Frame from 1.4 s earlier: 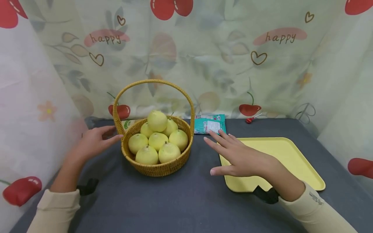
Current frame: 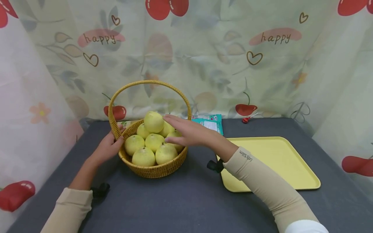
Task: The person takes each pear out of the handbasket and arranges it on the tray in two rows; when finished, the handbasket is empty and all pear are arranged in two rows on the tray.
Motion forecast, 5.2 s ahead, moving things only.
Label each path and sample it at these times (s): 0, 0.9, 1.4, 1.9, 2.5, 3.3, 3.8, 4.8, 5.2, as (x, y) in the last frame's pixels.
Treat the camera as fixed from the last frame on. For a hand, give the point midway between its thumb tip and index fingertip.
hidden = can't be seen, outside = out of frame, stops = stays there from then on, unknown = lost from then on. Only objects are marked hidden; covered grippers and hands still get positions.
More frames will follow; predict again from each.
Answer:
yellow pear: (153, 122) (153, 122) (153, 122) (153, 122) (160, 124) (186, 130) (208, 131) (223, 140) (223, 140)
right hand: (165, 128) (155, 120) (154, 121) (152, 119) (159, 121) (186, 127) (209, 128) (222, 137) (222, 137)

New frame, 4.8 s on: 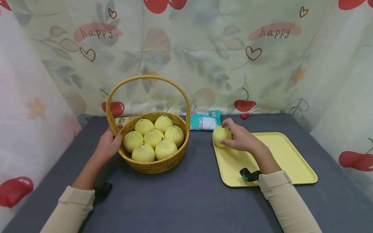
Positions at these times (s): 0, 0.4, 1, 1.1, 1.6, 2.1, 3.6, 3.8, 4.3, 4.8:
yellow pear: (166, 150) (166, 150) (166, 150) (166, 150) (166, 150) (165, 149) (163, 148) (163, 147) (163, 145) (177, 137)
right hand: (220, 133) (220, 133) (213, 126) (207, 127) (170, 141) (162, 149) (158, 144) (158, 141) (160, 137) (175, 128)

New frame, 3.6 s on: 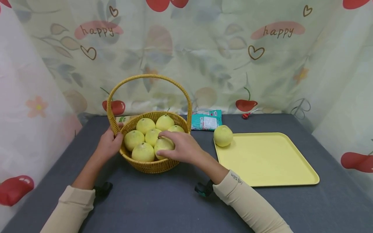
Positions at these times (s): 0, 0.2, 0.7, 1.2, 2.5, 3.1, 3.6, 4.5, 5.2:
yellow pear: (164, 148) (164, 147) (165, 145) (178, 137) (234, 112) (246, 121) (244, 133) stops
right hand: (159, 144) (159, 141) (161, 136) (176, 128) (234, 104) (243, 113) (242, 126) (240, 127) (226, 117)

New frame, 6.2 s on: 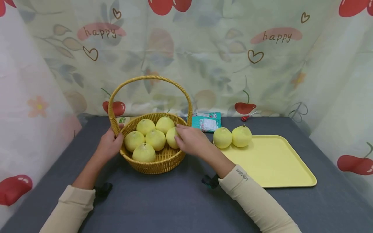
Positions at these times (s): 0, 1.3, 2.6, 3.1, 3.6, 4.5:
right hand: (176, 135) (174, 132) (168, 136) (168, 133) (168, 132) (177, 132)

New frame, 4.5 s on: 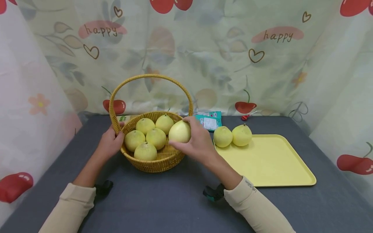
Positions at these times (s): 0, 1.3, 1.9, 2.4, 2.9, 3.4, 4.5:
yellow pear: (180, 133) (229, 124) (260, 119) (266, 124) (264, 131) (262, 134) (261, 136)
right hand: (178, 131) (226, 120) (257, 115) (263, 120) (260, 127) (257, 130) (262, 133)

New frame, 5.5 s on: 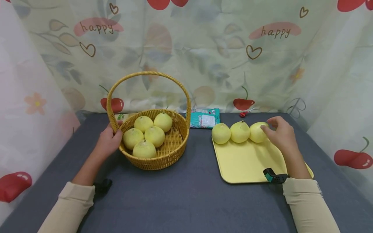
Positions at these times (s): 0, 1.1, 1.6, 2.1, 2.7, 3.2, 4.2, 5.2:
yellow pear: (144, 150) (144, 150) (144, 150) (144, 150) (141, 148) (141, 148) (143, 146) (171, 137)
right hand: (261, 124) (197, 126) (165, 137) (150, 146) (141, 146) (141, 146) (142, 143) (169, 134)

